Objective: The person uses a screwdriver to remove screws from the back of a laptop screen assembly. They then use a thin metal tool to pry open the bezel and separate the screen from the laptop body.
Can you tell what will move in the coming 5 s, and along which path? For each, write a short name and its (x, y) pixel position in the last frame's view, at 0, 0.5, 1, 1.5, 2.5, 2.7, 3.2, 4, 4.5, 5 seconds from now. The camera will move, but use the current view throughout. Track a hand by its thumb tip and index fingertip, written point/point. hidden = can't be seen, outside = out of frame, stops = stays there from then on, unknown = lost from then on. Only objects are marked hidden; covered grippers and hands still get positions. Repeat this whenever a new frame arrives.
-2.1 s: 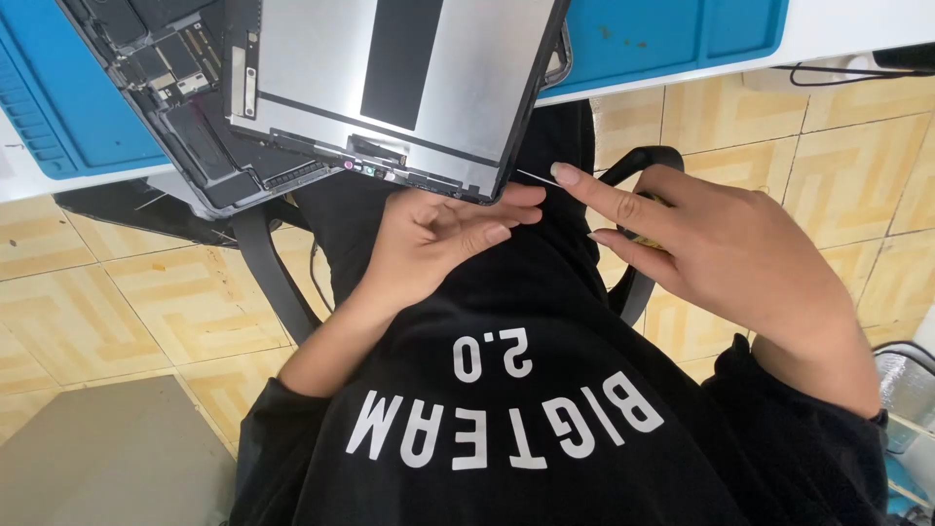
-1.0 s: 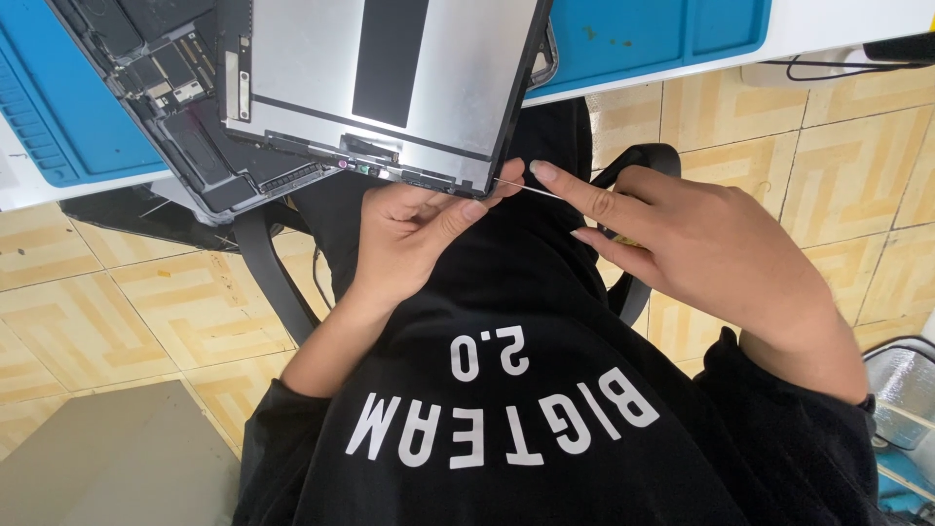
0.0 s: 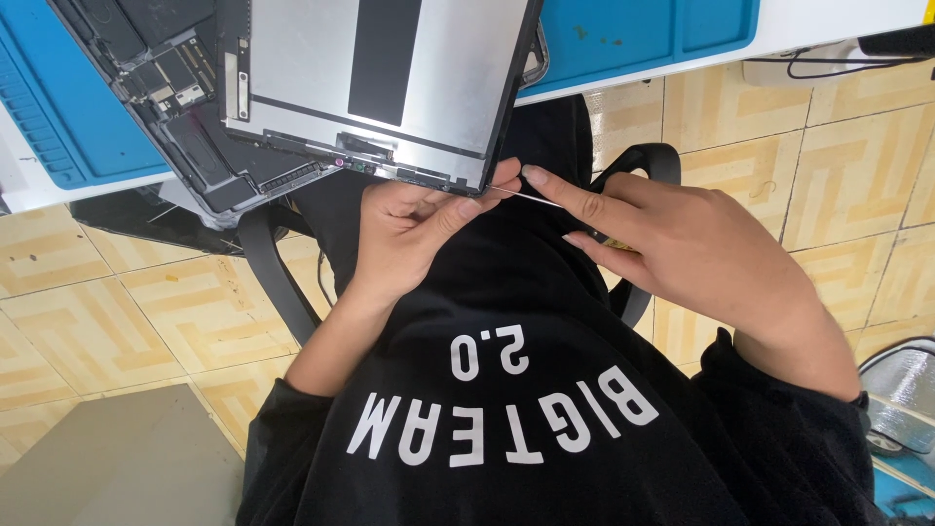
silver-backed tablet display panel: (380, 66) (383, 64) (384, 65) (385, 64) (388, 64) (387, 64) (392, 53) (392, 53) (392, 53) (400, 48)
black and yellow electric screwdriver tool: (611, 241) (609, 247) (608, 250) (610, 250) (607, 251) (621, 256) (602, 304) (579, 352) (600, 305) (564, 291)
left hand: (478, 204)/(495, 195) (481, 205)/(503, 185) (485, 204)/(499, 211) (486, 205)/(504, 205) (491, 206)/(509, 200) (493, 217)/(506, 199) (508, 303)/(533, 283) (306, 285)/(309, 285) (429, 221)/(431, 178) (487, 176)/(518, 163)
right hand: (578, 240)/(536, 179) (576, 245)/(537, 186) (575, 247)/(533, 192) (576, 243)/(537, 188) (574, 248)/(531, 192) (581, 258)/(550, 195) (575, 319)/(531, 269) (559, 366)/(508, 329) (558, 308)/(571, 209) (520, 296)/(533, 199)

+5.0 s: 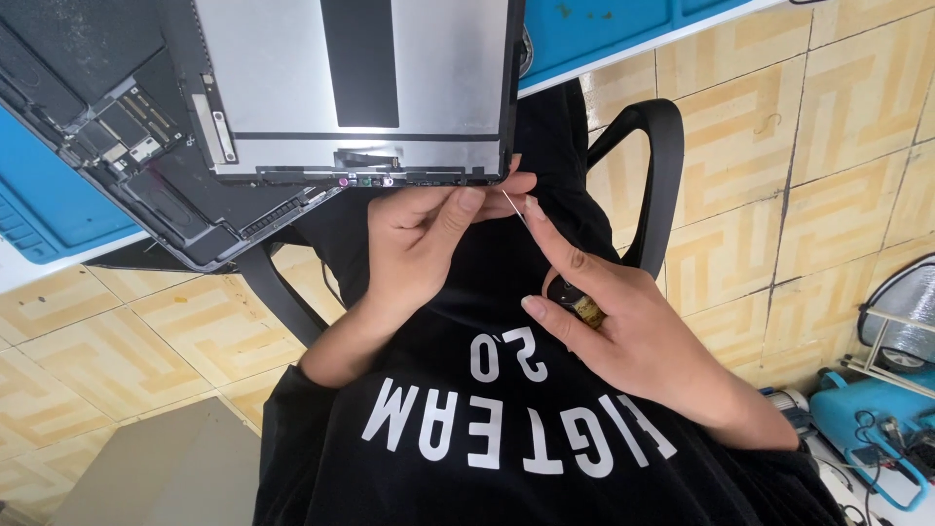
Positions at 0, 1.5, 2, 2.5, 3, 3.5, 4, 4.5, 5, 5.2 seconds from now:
silver-backed tablet display panel: (358, 64) (359, 62) (364, 62) (364, 62) (364, 62) (365, 61) (365, 61) (365, 62) (348, 74) (340, 75)
left hand: (476, 192)/(509, 170) (481, 193)/(520, 184) (483, 193)/(522, 180) (485, 193)/(520, 178) (485, 195)/(519, 175) (483, 196)/(522, 180) (485, 193)/(520, 178) (487, 196)/(521, 172) (473, 202)/(514, 185) (470, 207)/(512, 194)
right hand: (530, 309)/(530, 205) (526, 298)/(534, 194) (528, 297)/(539, 193) (530, 294)/(540, 192) (528, 297)/(539, 194) (529, 295)/(540, 193) (527, 293)/(541, 193) (525, 293)/(536, 192) (521, 294)/(533, 185) (522, 301)/(528, 188)

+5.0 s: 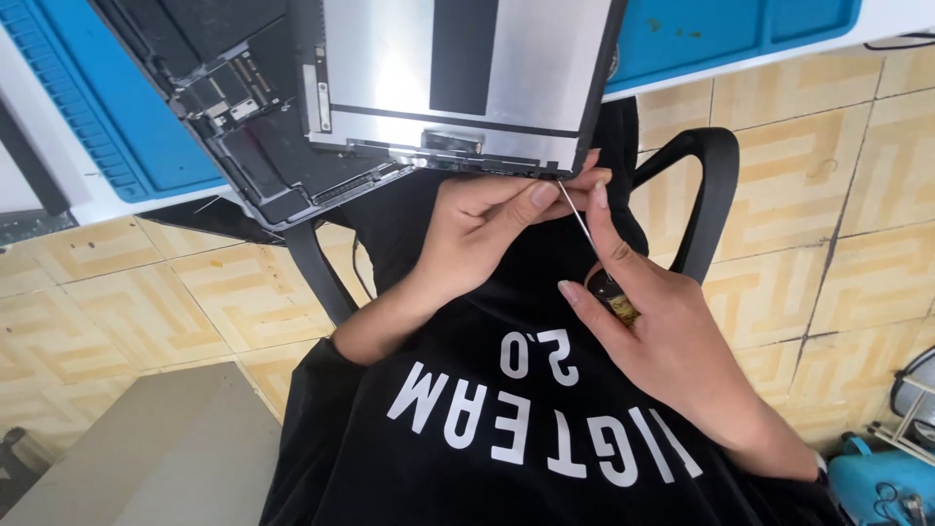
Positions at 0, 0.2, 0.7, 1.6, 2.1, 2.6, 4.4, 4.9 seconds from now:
silver-backed tablet display panel: (460, 58) (454, 59) (454, 55) (454, 55) (441, 29) (489, 59) (312, 49) (314, 23)
black and yellow electric screwdriver tool: (612, 297) (611, 296) (635, 316) (808, 110) (770, 57) (751, 130) hidden (672, 208)
left hand: (547, 195)/(587, 185) (543, 200)/(583, 193) (528, 281)/(546, 275) (175, 345)/(156, 334) outside (226, 52)/outside (327, 345)/(230, 270) (478, 271)/(480, 255)
right hand: (570, 295)/(600, 190) (568, 302)/(593, 193) (598, 337)/(556, 253) (701, 44)/(753, 43) outside outside unknown

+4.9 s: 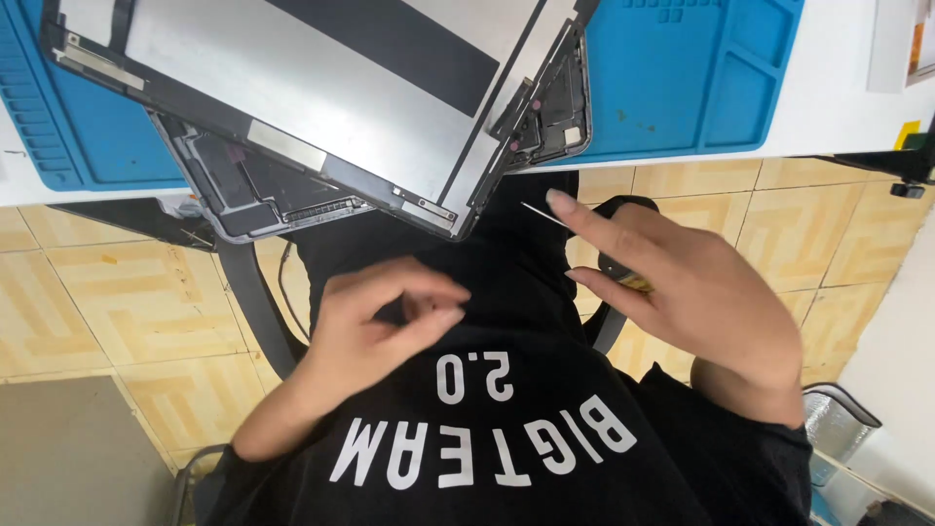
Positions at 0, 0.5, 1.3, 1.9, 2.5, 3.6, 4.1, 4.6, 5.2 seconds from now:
black and yellow electric screwdriver tool: (622, 273) (625, 222) (629, 218) (623, 223) stops
left hand: (451, 310)/(453, 294) (527, 232)/(538, 193) (481, 223)/(510, 178) (438, 209)/(509, 180) stops
right hand: (583, 274)/(566, 202) (596, 231)/(556, 171) (596, 227)/(563, 157) (598, 230)/(564, 155) (599, 229)/(563, 153) (606, 227)/(564, 159) stops

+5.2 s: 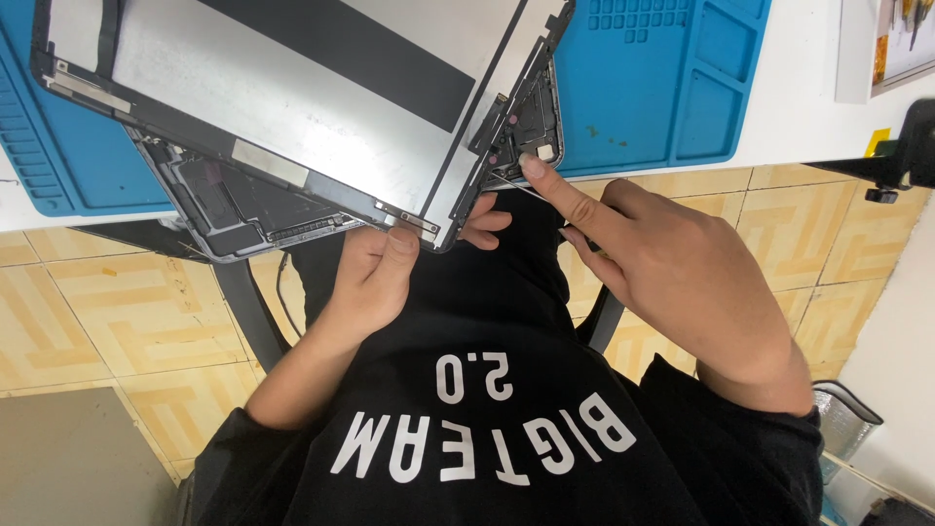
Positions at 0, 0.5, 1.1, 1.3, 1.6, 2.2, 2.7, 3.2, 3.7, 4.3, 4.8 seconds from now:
silver-backed tablet display panel: (305, 73) (309, 73) (308, 73) (309, 72) (310, 72) (310, 73) (315, 71) (325, 71) (328, 71) (336, 68) (329, 44)
black and yellow electric screwdriver tool: (590, 234) (591, 235) (590, 237) (591, 237) (592, 238) (593, 239) (664, 255) (576, 249) (575, 240) (591, 244) (589, 309)
left hand: (408, 233)/(484, 199) (413, 229)/(486, 199) (411, 230)/(486, 197) (412, 230)/(484, 197) (412, 233)/(484, 195) (412, 232)/(487, 205) (413, 243)/(489, 222) (421, 259)/(483, 255) (424, 262)/(487, 242) (440, 249)/(495, 241) (493, 291)/(511, 268)
right hand: (582, 236)/(535, 168) (582, 234)/(533, 172) (589, 230)/(534, 177) (590, 230)/(535, 176) (587, 232)/(535, 175) (590, 236)/(536, 176) (591, 244)/(611, 225) (511, 220)/(559, 218) (510, 203)/(552, 209) (534, 206)/(568, 214) (560, 326)/(548, 297)

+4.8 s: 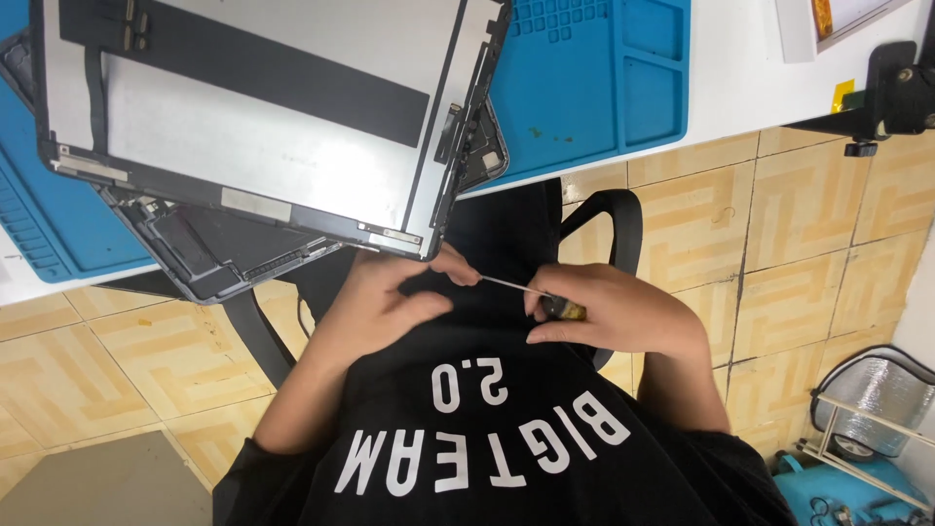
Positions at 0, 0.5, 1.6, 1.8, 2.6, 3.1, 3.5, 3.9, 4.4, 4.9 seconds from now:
silver-backed tablet display panel: (270, 95) (272, 126) (272, 126) (265, 154) stops
black and yellow electric screwdriver tool: (561, 308) (534, 319) (565, 300) (564, 284) (556, 264) (558, 264) (543, 262) (543, 262) (546, 264) (577, 273)
left hand: (451, 305)/(472, 279) (460, 307)/(461, 313) (410, 288)/(401, 263) (452, 284)/(449, 252) (451, 270)/(450, 240) (450, 268)/(456, 242) (447, 264)/(456, 233) (445, 266)/(458, 241) (447, 265)/(460, 237) (453, 276)/(464, 247)
right hand: (535, 328)/(520, 301) (516, 342)/(493, 326) (544, 300)/(501, 261) (546, 279)/(493, 240) (535, 261)/(476, 229) (541, 258)/(481, 227) (542, 263)/(487, 216) (539, 261)/(486, 213) (542, 262)/(487, 215) (545, 272)/(522, 209)

